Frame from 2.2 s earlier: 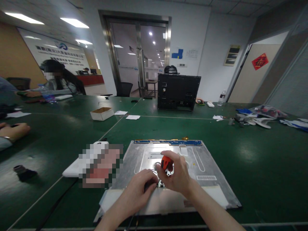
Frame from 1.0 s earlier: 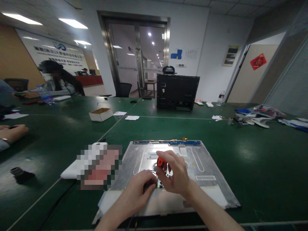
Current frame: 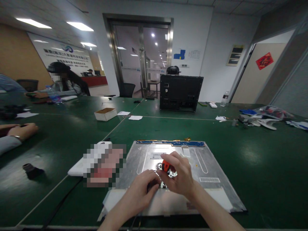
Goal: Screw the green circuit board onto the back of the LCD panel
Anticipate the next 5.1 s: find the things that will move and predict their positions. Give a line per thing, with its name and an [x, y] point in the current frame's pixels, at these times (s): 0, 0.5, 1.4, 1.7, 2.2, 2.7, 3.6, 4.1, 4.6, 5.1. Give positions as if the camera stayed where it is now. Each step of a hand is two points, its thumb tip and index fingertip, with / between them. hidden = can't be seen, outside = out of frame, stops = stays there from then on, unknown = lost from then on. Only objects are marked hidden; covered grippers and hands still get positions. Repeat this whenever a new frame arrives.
orange and black screwdriver: [165, 169] [166, 168] [159, 166] [158, 163] [161, 163] stops
right hand: [160, 171]/[160, 158] [166, 172]/[162, 157] [159, 170]/[154, 164] [148, 168]/[160, 161] [161, 164]/[160, 159] [161, 170]/[154, 162] [156, 166]/[157, 160] [152, 167]/[163, 164] [152, 167]/[161, 162] [150, 164]/[159, 161]

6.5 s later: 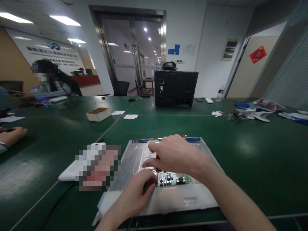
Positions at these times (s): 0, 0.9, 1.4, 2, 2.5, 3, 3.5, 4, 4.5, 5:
right hand: [145, 165]/[154, 156] [152, 172]/[149, 157] [155, 170]/[150, 158] [155, 171]/[149, 159] [152, 170]/[148, 158] [149, 170]/[152, 159] [149, 168]/[151, 158] [150, 170]/[148, 157] [152, 167]/[148, 156] [150, 169]/[149, 155]

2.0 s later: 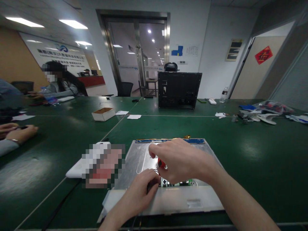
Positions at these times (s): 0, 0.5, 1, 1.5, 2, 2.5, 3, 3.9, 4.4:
right hand: [159, 171]/[153, 159] [156, 170]/[152, 158] [153, 169]/[156, 158] [153, 168]/[155, 158] [154, 170]/[152, 157] [156, 167]/[152, 156] [154, 169]/[153, 155] [155, 167]/[153, 155] [159, 165]/[154, 156]

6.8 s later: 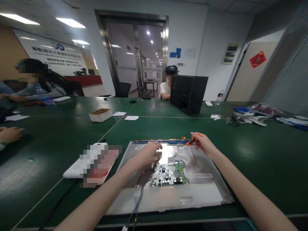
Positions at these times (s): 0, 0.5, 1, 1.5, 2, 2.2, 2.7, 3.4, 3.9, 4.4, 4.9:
orange and black screwdriver: [188, 144] [187, 143] [190, 140] [189, 142] [192, 138] [195, 137] [193, 145] [188, 147] stops
left hand: [158, 154]/[161, 152] [157, 153]/[156, 154] [176, 161]/[178, 164] [180, 163]/[183, 165] [179, 163]/[182, 166] stops
right hand: [190, 133]/[193, 139] [189, 132]/[193, 139] [195, 131]/[196, 136] [194, 131]/[195, 137] [198, 129]/[200, 134] [203, 127]/[201, 129] [195, 134]/[196, 128] [187, 141]/[187, 135] [185, 145]/[184, 133] stops

